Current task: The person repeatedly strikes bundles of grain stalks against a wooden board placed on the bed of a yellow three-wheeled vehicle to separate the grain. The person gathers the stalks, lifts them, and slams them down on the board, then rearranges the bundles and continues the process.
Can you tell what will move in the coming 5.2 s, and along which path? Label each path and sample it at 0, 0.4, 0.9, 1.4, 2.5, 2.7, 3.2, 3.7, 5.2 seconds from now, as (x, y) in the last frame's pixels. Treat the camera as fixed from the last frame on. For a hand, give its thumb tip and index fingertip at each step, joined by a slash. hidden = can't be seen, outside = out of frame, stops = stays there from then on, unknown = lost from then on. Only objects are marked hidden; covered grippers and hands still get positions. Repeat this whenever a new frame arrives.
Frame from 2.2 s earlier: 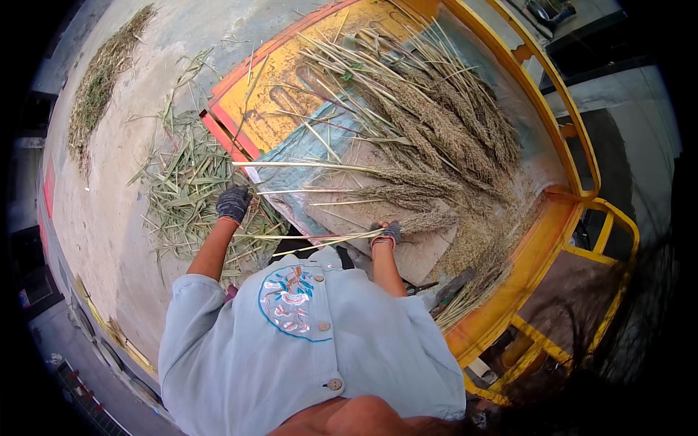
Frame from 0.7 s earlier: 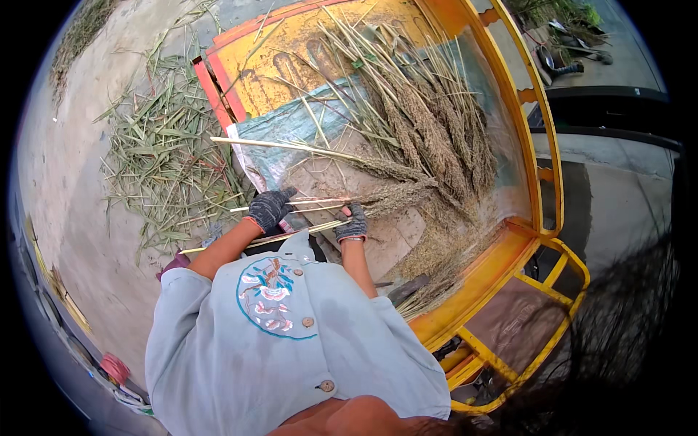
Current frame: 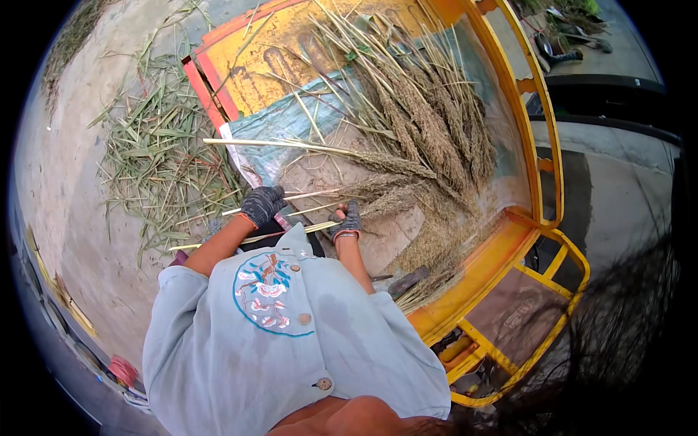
bundle of grain stalks: (342, 221) (343, 220) (353, 225) (355, 224) (362, 227) (357, 228) (356, 218) (353, 204) (352, 212)
long thick grain stalk: (322, 148) (322, 148) (322, 148) (322, 148) (322, 148) (322, 148) (324, 151) (321, 181) hidden
thin grain stalk: (325, 193) (328, 206) (336, 215) hidden hidden hidden hidden hidden hidden
short thin grain stalk: (333, 204) (333, 204) (333, 204) (360, 199) (351, 200) (350, 199) hidden hidden hidden
left hand: (285, 204)/(281, 196) (274, 211)/(271, 202) (292, 186)/(288, 179) (320, 206)/(320, 200) (302, 222)/(296, 216) (313, 212)/(308, 208) (311, 159)/(309, 150) (299, 181)/(302, 177) (236, 150)/(235, 140)
right hand: (352, 201)/(344, 204) (354, 200)/(351, 201) (363, 209)/(359, 212) (362, 207)/(358, 213) (373, 213)/(367, 218) (371, 212)/(364, 221) (370, 203)/(364, 209) (364, 186)/(358, 190) (361, 201)/(357, 206)

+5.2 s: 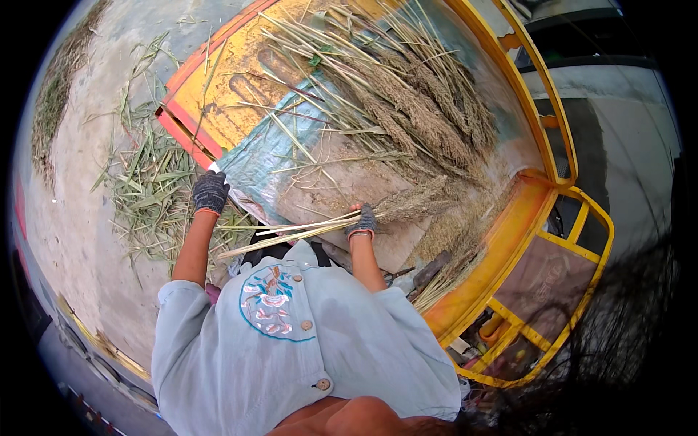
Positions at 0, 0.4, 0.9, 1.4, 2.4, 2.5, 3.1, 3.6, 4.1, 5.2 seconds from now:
bundle of grain stalks: (359, 216) (369, 221) (366, 215) (361, 218) (365, 215) (370, 216) (364, 215) (378, 220) (493, 279) (446, 290)
left hand: (229, 188)/(225, 178) (316, 167)/(317, 165) (307, 199)/(307, 197) (341, 212)/(336, 210) (327, 214)/(320, 215) (315, 213)/(307, 213) (306, 210)/(300, 201) (240, 179)/(232, 164) (268, 199)/(266, 191) (265, 208)/(263, 208)
right hand: (366, 203)/(362, 208) (377, 205)/(372, 216) (372, 197)/(369, 208) (359, 194)/(357, 204) (366, 196)/(362, 202) (374, 196)/(370, 202) (373, 198)/(369, 202) (388, 209)/(378, 209) (501, 262)/(492, 268) (438, 280)/(445, 289)

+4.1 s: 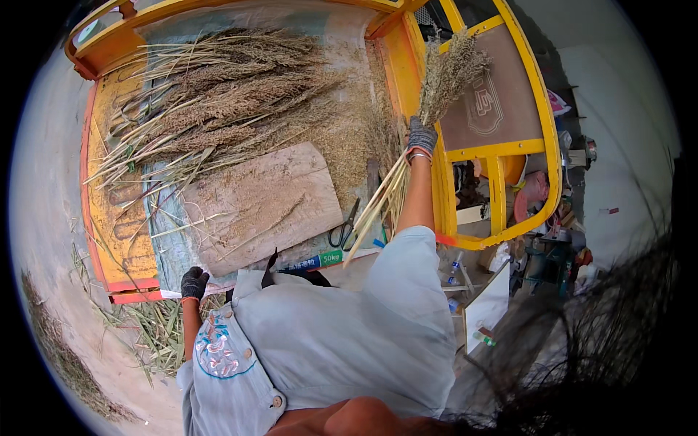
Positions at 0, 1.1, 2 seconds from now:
bundle of grain stalks: (417, 142) (399, 189) (388, 192)
left hand: (206, 275)/(201, 272) (213, 282)/(212, 283) (174, 175)/(173, 168)
right hand: (411, 120)/(413, 131) (388, 187)/(406, 186) (327, 247)/(335, 247)

